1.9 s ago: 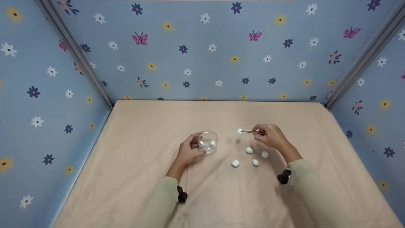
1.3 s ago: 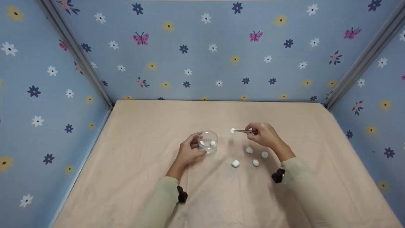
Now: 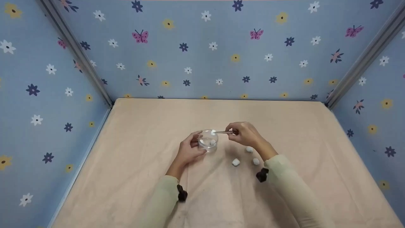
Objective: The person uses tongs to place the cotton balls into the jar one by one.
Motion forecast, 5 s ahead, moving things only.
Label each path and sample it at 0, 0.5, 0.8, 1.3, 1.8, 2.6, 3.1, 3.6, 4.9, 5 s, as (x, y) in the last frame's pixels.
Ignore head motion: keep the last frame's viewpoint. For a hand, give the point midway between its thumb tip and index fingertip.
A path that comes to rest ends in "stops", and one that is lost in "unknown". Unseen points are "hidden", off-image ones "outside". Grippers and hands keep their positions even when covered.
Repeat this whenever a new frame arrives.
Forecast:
small metal tongs: (226, 132) (223, 134) (222, 135) (223, 136) (226, 136) (236, 137) (244, 139) (251, 141) (261, 148) (261, 148)
white cotton ball: (213, 132) (211, 136) (210, 137) (211, 138) (213, 141) stops
right hand: (223, 131) (221, 133) (221, 133) (221, 133) (224, 135) (233, 135) (240, 137) (249, 139) (259, 146) (259, 146)

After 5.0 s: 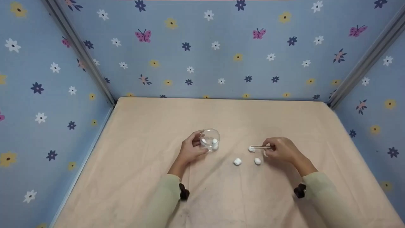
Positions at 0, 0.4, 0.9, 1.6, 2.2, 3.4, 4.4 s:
small metal tongs: (263, 148) (262, 147) (262, 147) (261, 140) (259, 138) (250, 133) (237, 133)
white cotton ball: (252, 149) (252, 149) (251, 149) (251, 142) (248, 139) (239, 135) (226, 134)
right hand: (260, 146) (260, 146) (260, 146) (260, 138) (257, 136) (247, 132) (234, 131)

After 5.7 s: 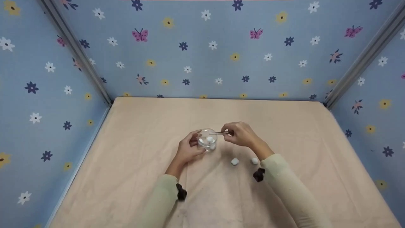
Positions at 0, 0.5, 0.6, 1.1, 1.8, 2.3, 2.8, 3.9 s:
small metal tongs: (221, 133) (223, 133) (224, 133) (230, 134) (236, 143) (238, 148) (239, 153) (246, 158)
right hand: (219, 131) (220, 131) (221, 131) (227, 132) (234, 141) (236, 146) (238, 151) (243, 156)

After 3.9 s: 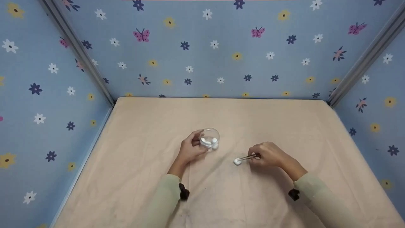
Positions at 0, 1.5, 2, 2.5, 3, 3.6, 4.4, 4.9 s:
small metal tongs: (248, 157) (249, 147) (248, 141) (246, 136) (242, 133) (237, 130) (224, 130) (222, 130)
white cotton ball: (237, 161) (237, 151) (236, 144) (234, 138) (230, 134) (224, 130) (213, 130) (211, 131)
right hand: (246, 156) (247, 145) (246, 139) (243, 135) (240, 132) (234, 129) (223, 129) (221, 129)

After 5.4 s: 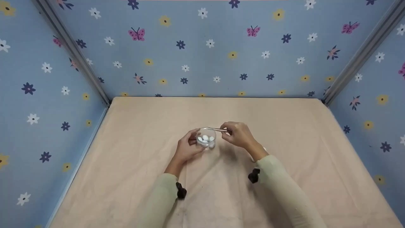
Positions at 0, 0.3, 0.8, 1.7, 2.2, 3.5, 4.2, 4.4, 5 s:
small metal tongs: (219, 130) (219, 130) (222, 133) (229, 143) (237, 149) (264, 154) (265, 156) stops
right hand: (218, 129) (218, 129) (220, 131) (227, 141) (236, 148) (262, 151) (263, 154) stops

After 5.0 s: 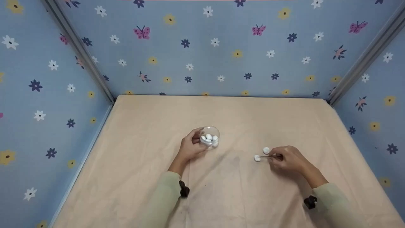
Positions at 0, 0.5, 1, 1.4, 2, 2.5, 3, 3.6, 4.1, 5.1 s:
small metal tongs: (270, 157) (270, 157) (270, 150) (270, 145) (270, 141) (267, 139) (262, 136) (257, 132) (249, 131) (236, 128)
white cotton ball: (257, 158) (257, 158) (257, 152) (258, 145) (257, 139) (254, 137) (249, 134) (243, 131) (237, 129) (223, 127)
right hand: (265, 155) (265, 156) (267, 149) (268, 143) (267, 138) (264, 137) (258, 134) (253, 131) (246, 129) (232, 126)

